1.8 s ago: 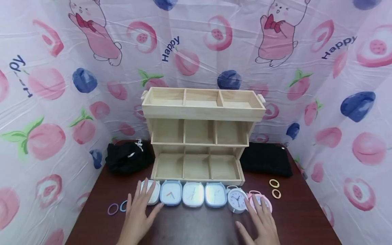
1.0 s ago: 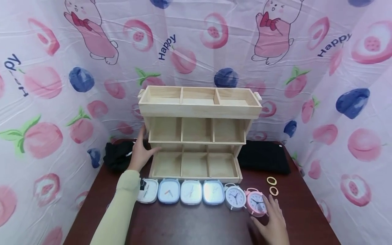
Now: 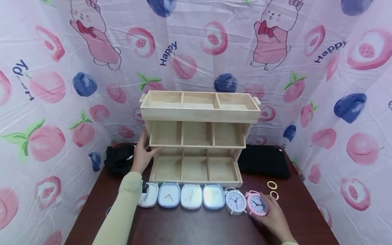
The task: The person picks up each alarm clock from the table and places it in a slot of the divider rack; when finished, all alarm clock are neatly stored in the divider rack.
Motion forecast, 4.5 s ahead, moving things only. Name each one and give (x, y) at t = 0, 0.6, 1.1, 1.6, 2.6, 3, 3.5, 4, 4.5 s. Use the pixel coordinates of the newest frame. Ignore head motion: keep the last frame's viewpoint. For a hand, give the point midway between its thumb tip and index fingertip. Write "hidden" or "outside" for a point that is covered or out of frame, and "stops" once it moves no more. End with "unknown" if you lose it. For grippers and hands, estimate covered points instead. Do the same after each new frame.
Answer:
pink round alarm clock: (257, 204) (249, 180) (224, 169) (222, 171) stops
lavender round alarm clock: (236, 201) (236, 201) (236, 201) (236, 201) (236, 202) (235, 202) (236, 204) (239, 206) (229, 182)
right hand: (258, 204) (252, 180) (227, 170) (224, 176) (236, 207) (234, 207) (236, 206) (242, 208) (233, 186)

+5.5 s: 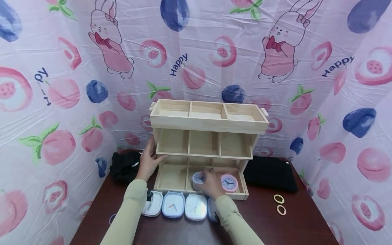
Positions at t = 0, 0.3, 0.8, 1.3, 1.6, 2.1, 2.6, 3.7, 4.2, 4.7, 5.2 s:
light blue square alarm clock: (212, 210) (212, 210) (212, 210) (214, 209) (217, 212) (223, 215) (228, 221) (180, 177) (172, 178) stops
right hand: (201, 183) (202, 186) (206, 188) (209, 210) (214, 214) (221, 218) (227, 223) (182, 181) (175, 181) (174, 183) (177, 185)

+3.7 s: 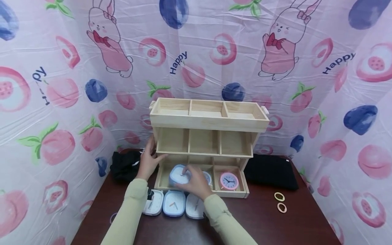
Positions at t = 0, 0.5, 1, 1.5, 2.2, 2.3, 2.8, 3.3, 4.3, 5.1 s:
white square alarm clock: (194, 207) (194, 207) (194, 207) (194, 207) (190, 206) (191, 206) (202, 209) (214, 214) (236, 151) (231, 142)
right hand: (183, 180) (175, 180) (174, 181) (178, 184) (186, 205) (188, 207) (201, 209) (217, 215) (237, 155) (233, 145)

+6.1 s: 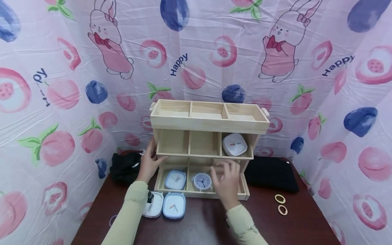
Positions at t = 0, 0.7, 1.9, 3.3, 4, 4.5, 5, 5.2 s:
blue square alarm clock with orange hands: (174, 206) (173, 206) (182, 213) (202, 153) (203, 142) stops
right hand: (217, 166) (174, 206) (186, 216) (207, 160) (206, 147) (205, 149) (187, 176) (175, 192)

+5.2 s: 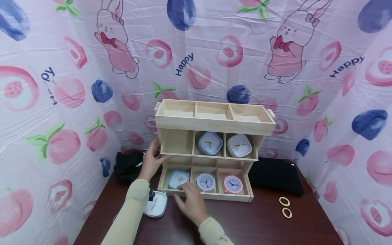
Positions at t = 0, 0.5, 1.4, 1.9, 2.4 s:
white square alarm clock: (157, 205) (156, 205) (161, 211) (170, 207) (180, 168)
right hand: (179, 192) (161, 205) (167, 212) (176, 208) (185, 172)

